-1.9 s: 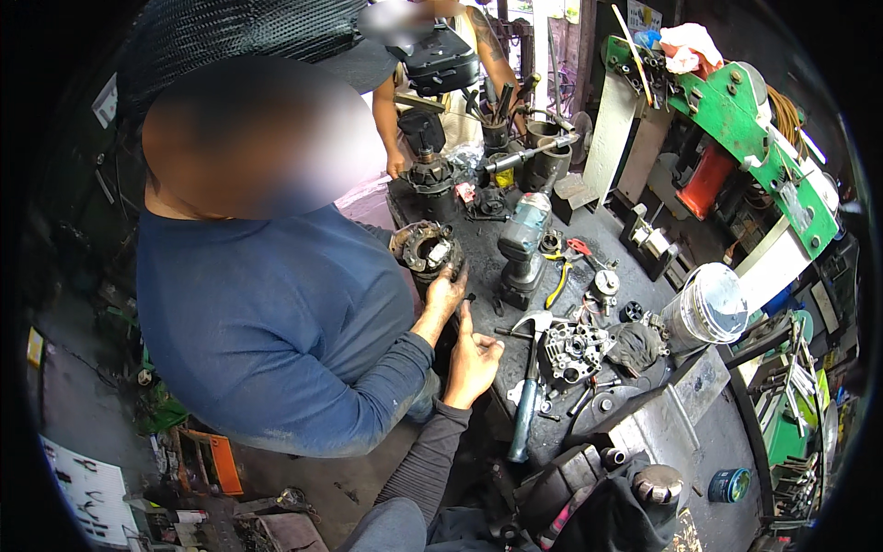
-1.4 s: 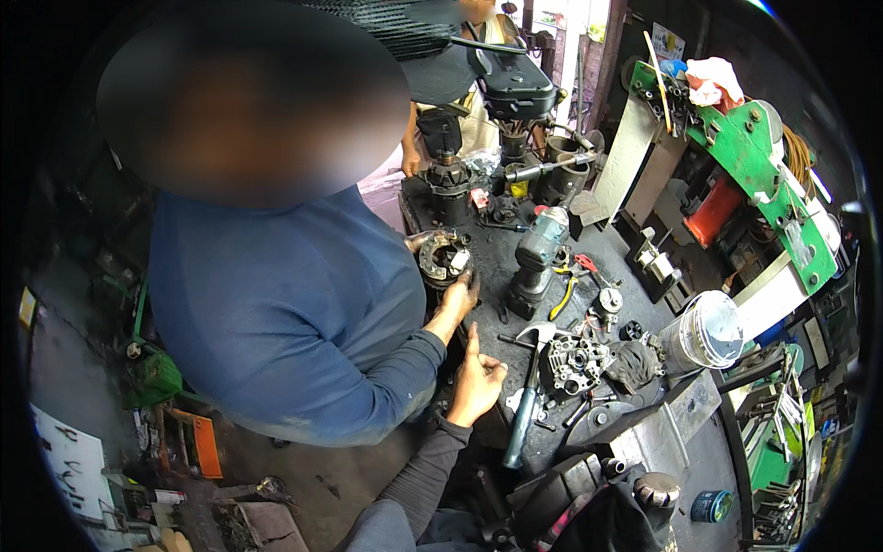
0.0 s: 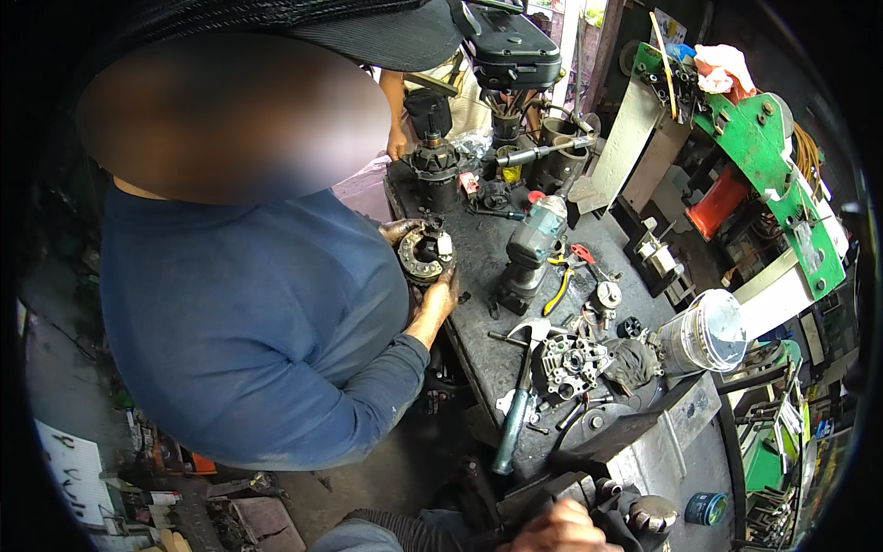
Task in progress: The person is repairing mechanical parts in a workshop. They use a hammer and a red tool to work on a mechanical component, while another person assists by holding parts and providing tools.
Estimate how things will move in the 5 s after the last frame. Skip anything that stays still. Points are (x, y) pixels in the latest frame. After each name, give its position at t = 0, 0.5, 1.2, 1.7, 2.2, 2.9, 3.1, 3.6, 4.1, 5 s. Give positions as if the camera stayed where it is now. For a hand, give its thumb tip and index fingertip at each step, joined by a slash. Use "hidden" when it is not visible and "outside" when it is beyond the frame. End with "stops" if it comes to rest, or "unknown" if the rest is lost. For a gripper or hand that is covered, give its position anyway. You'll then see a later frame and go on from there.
red impact driver with steel cap: (651, 516) (655, 513) (644, 517) (643, 517) (637, 518) (643, 509) (623, 511) (644, 524) outside outside
black cloth rag: (615, 522) (624, 510) (615, 512) (613, 512) (613, 511) (627, 546) (628, 541) outside outside outside
left hand: outside outside outside outside outside (633, 542)/(632, 491) (646, 539)/(647, 470) outside/(671, 501) outside/(702, 541) outside
right hand: outside/(604, 547) outside/(599, 549) outside outside outside outside outside outside outside outside

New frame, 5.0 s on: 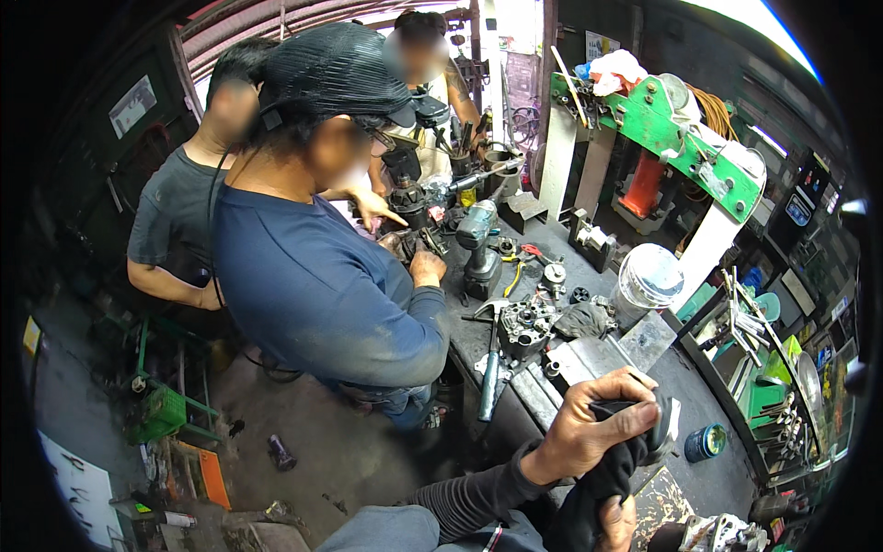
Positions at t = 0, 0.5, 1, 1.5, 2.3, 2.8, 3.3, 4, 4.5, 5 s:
red impact driver with steel cap: (621, 418) (640, 388) (637, 415) (637, 433) (671, 421) (669, 396) (693, 499) (688, 511) (688, 506) (683, 481)
black cloth rag: (610, 476) (626, 476) (640, 462) (615, 476) (651, 468) (642, 452) (660, 519) (648, 526) (639, 523) (608, 511)
left hand: (652, 416)/(651, 413) (652, 431)/(663, 400) (633, 453)/(639, 366) (633, 488)/(649, 458) (660, 492)/(673, 441) (661, 470)/(665, 422) (648, 546)/(676, 510) (639, 536)/(636, 532) (621, 551)/(636, 534) (591, 528)/(585, 513)
right hand: (598, 495)/(582, 476) (592, 494)/(603, 470) (608, 486)/(612, 472) (592, 499)/(594, 472) (627, 495)/(641, 469) (575, 525)/(590, 499) (691, 516)/(676, 477) (707, 519)/(695, 490) (720, 491)/(697, 486) (699, 466)/(700, 461)

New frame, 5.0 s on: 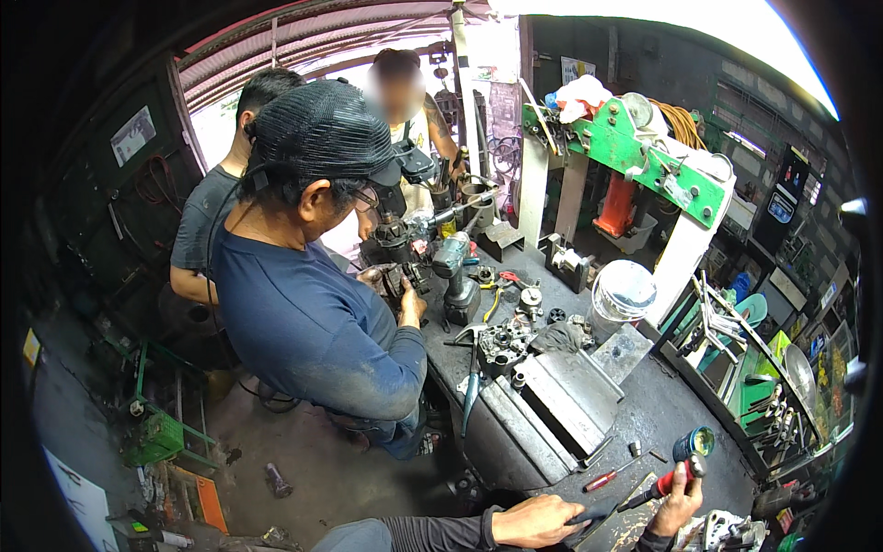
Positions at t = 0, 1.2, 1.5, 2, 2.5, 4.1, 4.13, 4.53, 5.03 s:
red impact driver with steel cap: (668, 483) (631, 471) (634, 471) (635, 479) stops
black cloth rag: (590, 516) (564, 425) (561, 424) (629, 448) (652, 484) (556, 448) (556, 446) (553, 447) (522, 444)
left hand: (574, 532)/(569, 519) (572, 436)/(561, 423) (571, 436)/(557, 440) (629, 450)/(635, 431) (642, 500)/(653, 467) (520, 423)/(498, 393) (520, 423)/(498, 392) (517, 422)/(498, 387) (523, 425)/(506, 394)
right hand: (681, 467)/(684, 462) (619, 464)/(632, 466) (627, 468)/(649, 464) (586, 501)/(633, 469) (654, 505)/(658, 481) (547, 469)/(552, 446) (547, 468)/(552, 446) (550, 466)/(548, 449) (531, 462)/(533, 442)

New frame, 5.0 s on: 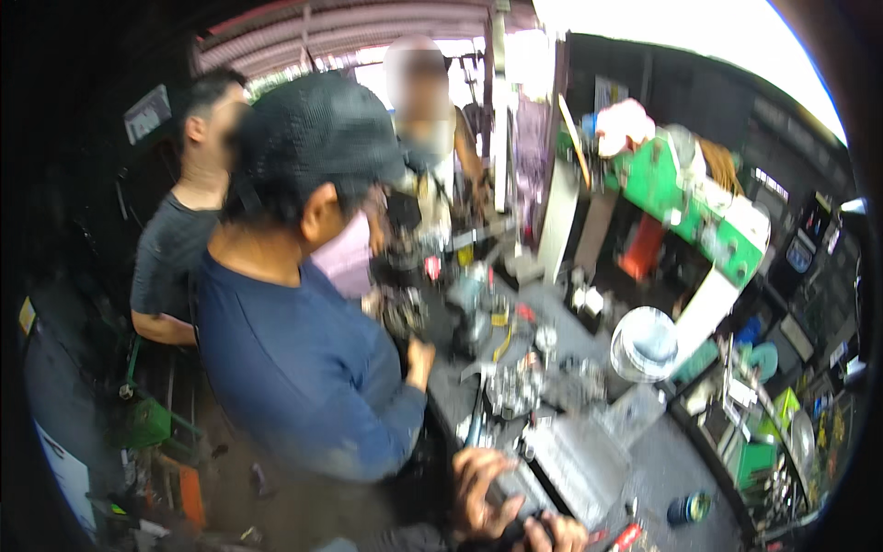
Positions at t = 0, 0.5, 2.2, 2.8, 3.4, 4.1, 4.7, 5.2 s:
red impact driver with steel cap: (625, 538) (625, 538) (625, 538) (625, 538) (625, 538) (625, 538) (625, 538) (610, 523)
black cloth rag: (521, 522) (530, 529) outside outside outside outside (563, 543) (563, 543)
left hand: (526, 502)/(511, 468) (524, 500)/(515, 469) outside (575, 537)/(565, 532) (582, 542)/(584, 528) (566, 551)/(578, 535) (609, 539)/(614, 530) (618, 520)/(606, 505)
right hand: (527, 538)/(533, 521) (529, 538)/(537, 522) outside outside outside outside outside outside

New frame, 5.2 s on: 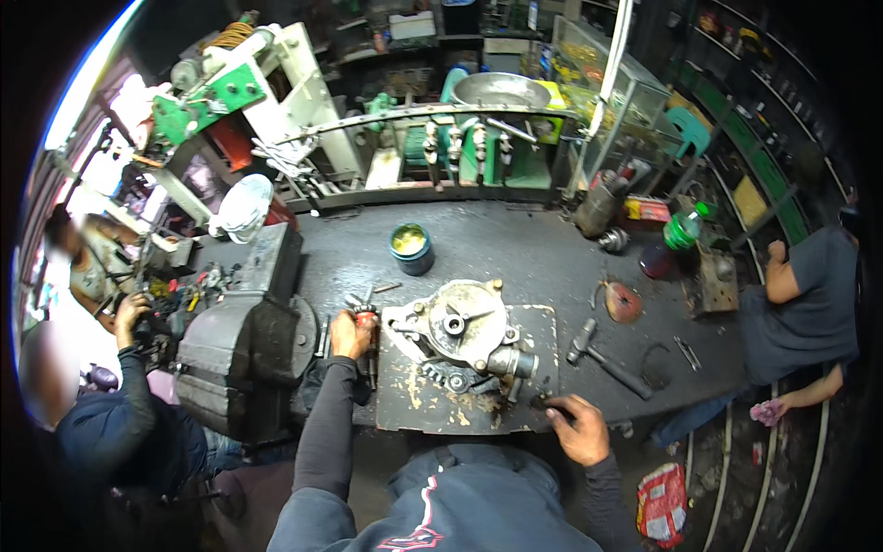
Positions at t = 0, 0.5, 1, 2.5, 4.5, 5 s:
red impact driver with steel cap: (367, 328) (238, 317) (297, 226) (355, 257) (485, 212) (459, 188)
ball-peen hammer with dark handle: (606, 362) (606, 362) (606, 362) (606, 362) hidden (710, 128)
left hand: (373, 319)/(353, 320) (207, 249)/(222, 270) (448, 180)/(380, 194) (500, 307)/(415, 262) (510, 282)/(486, 235) (480, 234)/(441, 201)
right hand: (552, 412)/(551, 403) (531, 389)/(552, 338) (518, 372)/(532, 342) (510, 385)/(523, 356) unknown

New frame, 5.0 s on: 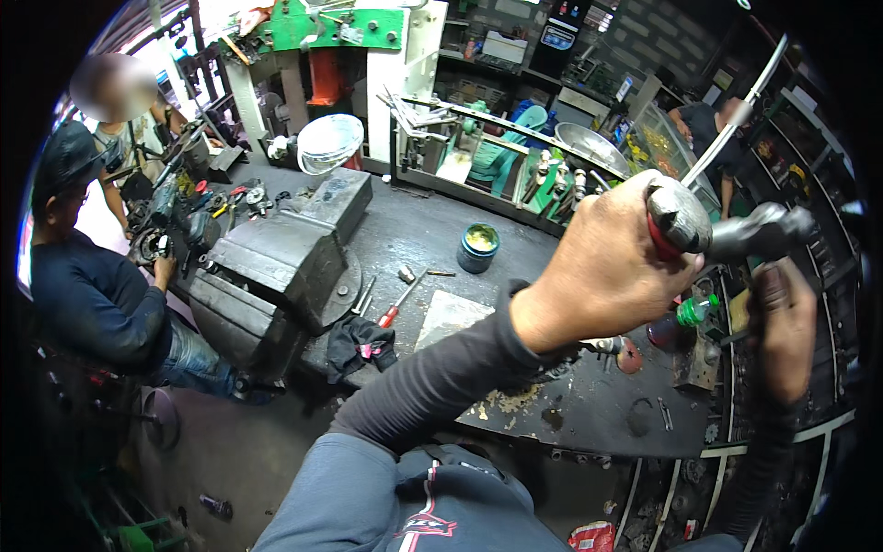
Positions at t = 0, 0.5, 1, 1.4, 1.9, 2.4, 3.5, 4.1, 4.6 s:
red impact driver with steel cap: (669, 228) (679, 274) (660, 253) (659, 252) (651, 237) (654, 240) (648, 235) (625, 259) (631, 262)
ball-peen hammer with dark handle: (763, 248) (600, 369) hidden hidden hidden hidden (597, 444) hidden hidden
left hand: (698, 257)/(684, 233) (690, 328)/(685, 306) (684, 282)/(685, 255) (699, 327)/(688, 274) (692, 303)/(674, 259) (682, 296)/(679, 251) (645, 271)/(623, 198) (597, 310)/(605, 280) (601, 311)/(609, 276)
right hand: (770, 279)/(755, 288) (596, 377)/(606, 375) (564, 362)/(569, 321) (554, 360)/(572, 309) (548, 360)/(574, 296) (547, 355)/(577, 294) (667, 281)/(686, 169) (648, 266)/(638, 222) (652, 278)/(646, 245)

